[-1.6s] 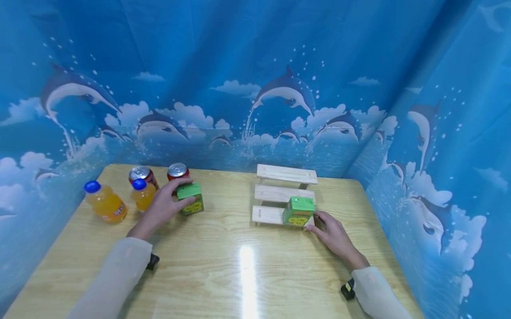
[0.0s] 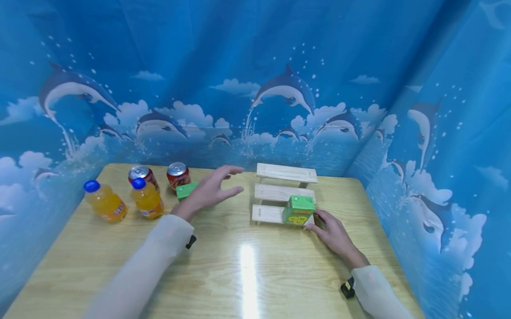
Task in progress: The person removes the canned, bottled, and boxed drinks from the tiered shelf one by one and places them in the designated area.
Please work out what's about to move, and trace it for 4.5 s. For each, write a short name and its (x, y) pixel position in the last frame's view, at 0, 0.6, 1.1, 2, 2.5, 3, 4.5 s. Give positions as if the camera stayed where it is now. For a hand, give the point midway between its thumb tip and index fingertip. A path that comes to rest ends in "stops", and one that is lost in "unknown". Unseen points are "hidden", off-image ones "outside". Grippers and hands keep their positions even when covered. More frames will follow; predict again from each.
green drink carton: (299, 211) (299, 211) (299, 211) (300, 211) (301, 211) (301, 211) (268, 197)
left hand: (243, 179) (271, 189) (286, 194) (305, 207) (308, 207) (308, 206) (274, 190)

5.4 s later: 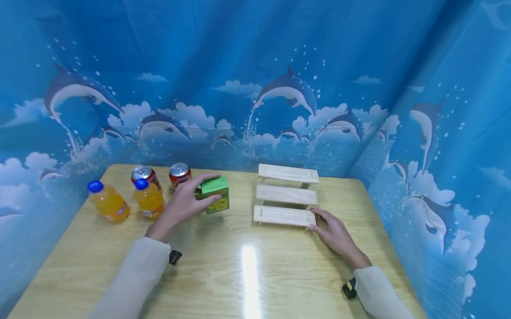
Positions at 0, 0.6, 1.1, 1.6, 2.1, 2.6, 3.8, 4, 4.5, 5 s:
green drink carton: (215, 194) (189, 202) (172, 213) (159, 218) (148, 221) (147, 223) (145, 228) stops
left hand: (220, 184) (192, 193) (174, 201) (161, 206) (151, 209) (150, 212) (146, 217) (146, 217) (146, 213) (144, 205)

